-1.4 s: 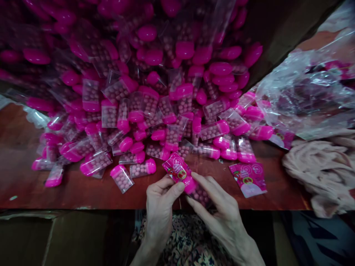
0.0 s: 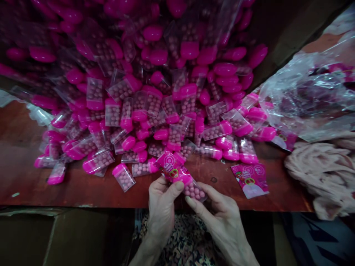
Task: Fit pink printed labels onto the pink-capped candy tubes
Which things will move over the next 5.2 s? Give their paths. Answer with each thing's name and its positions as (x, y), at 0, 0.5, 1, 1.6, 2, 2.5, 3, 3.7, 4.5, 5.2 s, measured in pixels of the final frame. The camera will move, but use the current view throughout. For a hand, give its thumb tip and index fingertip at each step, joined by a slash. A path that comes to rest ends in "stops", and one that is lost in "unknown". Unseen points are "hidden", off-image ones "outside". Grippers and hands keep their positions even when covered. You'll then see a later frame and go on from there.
pink-capped clear candy tube: (192, 188) (184, 195) (185, 192) (189, 199) (185, 196) (188, 192) (186, 193) (195, 199) (200, 195) hidden
pink printed label sleeve: (172, 167) (162, 172) (165, 168) (174, 171) (165, 173) (175, 170) (174, 175) (193, 187) (200, 194) hidden
left hand: (184, 180)/(182, 177) (183, 180)/(186, 181) (177, 176)/(186, 174) (185, 183)/(192, 184) (171, 175)/(184, 176) (175, 177)/(189, 176) (179, 180)/(189, 178) (199, 194)/(207, 191) (204, 202)/(215, 195) unknown
right hand: (189, 197)/(188, 186) (180, 204)/(177, 195) (183, 202)/(178, 192) (185, 206)/(181, 193) (183, 205)/(178, 201) (185, 201)/(180, 197) (177, 204)/(179, 202) (183, 209)/(192, 220) (182, 210)/(191, 219) (178, 205)/(177, 207)

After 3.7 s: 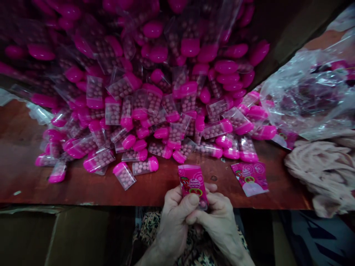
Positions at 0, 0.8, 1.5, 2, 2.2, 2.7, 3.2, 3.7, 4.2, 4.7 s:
pink printed label sleeve: (192, 185) (200, 192) hidden hidden hidden hidden hidden hidden hidden hidden
pink-capped clear candy tube: (124, 177) (124, 177) (124, 177) (127, 176) (137, 183) stops
pink printed label sleeve: (251, 178) (251, 178) (251, 178) (251, 178) (250, 173) (247, 178) (200, 185) (201, 193) (199, 191) (189, 193)
left hand: (198, 192)/(207, 189) (204, 200)/(214, 193) unknown
right hand: (183, 207)/(192, 218) (182, 208)/(191, 217) (178, 203)/(177, 205) (252, 187)/(256, 182) (250, 181)/(253, 176) (258, 179)/(256, 177) (209, 194)/(204, 191) (207, 193)/(206, 201) (205, 189)/(202, 185) (203, 189)/(199, 204)

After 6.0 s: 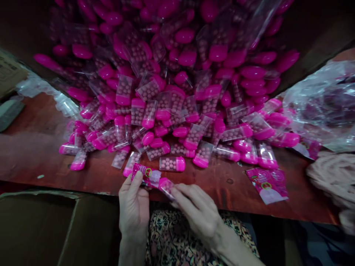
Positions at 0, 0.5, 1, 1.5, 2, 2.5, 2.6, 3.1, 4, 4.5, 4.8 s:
pink-capped clear candy tube: (168, 189) (214, 179) (219, 180) (205, 184) (213, 188) (209, 193) (208, 193) (208, 193) (212, 194) (216, 195) (218, 197)
pink printed label sleeve: (146, 177) (164, 180) (171, 177) (171, 176) (174, 174) (181, 174) (181, 174) (185, 176) (189, 175) (193, 174) (200, 179)
left hand: (141, 170)/(139, 169) (161, 173)/(156, 172) (167, 169)/(164, 167) (166, 168)/(164, 167) (169, 167)/(168, 168) (176, 168)/(177, 170) (176, 168)/(177, 170) (183, 170)/(183, 169) (200, 177)/(189, 158) (211, 185)/(207, 175) (211, 194)/(210, 183)
right hand: (182, 200)/(172, 188) (214, 174)/(214, 158) (217, 185)/(221, 176) (212, 188)/(202, 175) (216, 189)/(209, 184) (211, 190)/(203, 185) (209, 191)/(203, 185) (209, 193)/(204, 184) (211, 191)/(207, 176) (213, 195)/(213, 178) (212, 202)/(215, 179)

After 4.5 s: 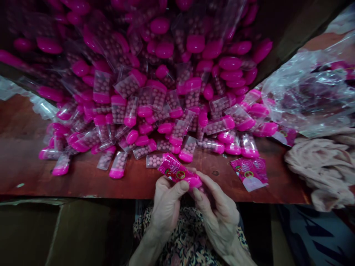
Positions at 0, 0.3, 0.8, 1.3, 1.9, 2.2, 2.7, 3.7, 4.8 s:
pink-capped clear candy tube: (197, 188) (199, 190) (195, 185) (190, 186) (190, 184) (187, 183) (188, 182) (183, 182) (189, 181)
pink printed label sleeve: (175, 170) (181, 174) (178, 168) (172, 167) (176, 164) (177, 163) (181, 163) (176, 162) (185, 171)
left hand: (192, 179)/(190, 169) (192, 188)/(192, 177) (190, 177)/(192, 178) (187, 178)/(186, 178) (185, 174)/(187, 179) (180, 172)/(185, 180) (183, 173)/(189, 182) (179, 172)/(183, 177) (192, 183)/(196, 182)
right hand: (196, 188)/(196, 172) (195, 195)/(197, 173) (196, 189)/(200, 165) (190, 193)/(197, 163) (192, 187)/(197, 164) (191, 186)/(196, 163) (193, 183)/(195, 162) (187, 192)/(189, 163) (197, 190)/(197, 173)

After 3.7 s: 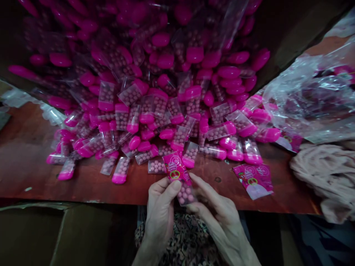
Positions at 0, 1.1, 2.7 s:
pink-capped clear candy tube: (184, 190) (190, 189) (198, 198)
pink printed label sleeve: (176, 168) (185, 179) (197, 195)
left hand: (180, 179)/(183, 185) (192, 191)/(197, 190) (205, 211)/(212, 208)
right hand: (188, 200)/(190, 170) (198, 198)/(198, 181) (208, 211)/(200, 197)

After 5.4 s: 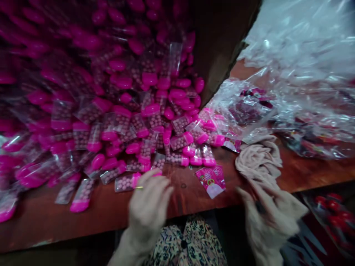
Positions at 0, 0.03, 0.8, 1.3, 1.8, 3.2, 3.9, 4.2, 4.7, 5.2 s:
pink-capped clear candy tube: (128, 183) (128, 183) (128, 183) (128, 183) (128, 183) (141, 195) (140, 195) (144, 200) (146, 204) (142, 209)
pink printed label sleeve: (211, 181) (211, 181) (179, 191) (152, 199) (155, 200) (103, 203) (105, 200) (107, 197) (109, 197) (120, 194)
left hand: (172, 188)/(177, 183) (159, 186)/(163, 181) (184, 212)/(182, 198) (162, 195)/(160, 203) (151, 190)/(157, 195) (93, 199)/(96, 198) (96, 193)/(95, 194) (96, 193)/(97, 193) (98, 193)/(101, 191) (116, 191)/(118, 189)
right hand: (242, 185)/(251, 175) (236, 185)/(241, 176) unknown

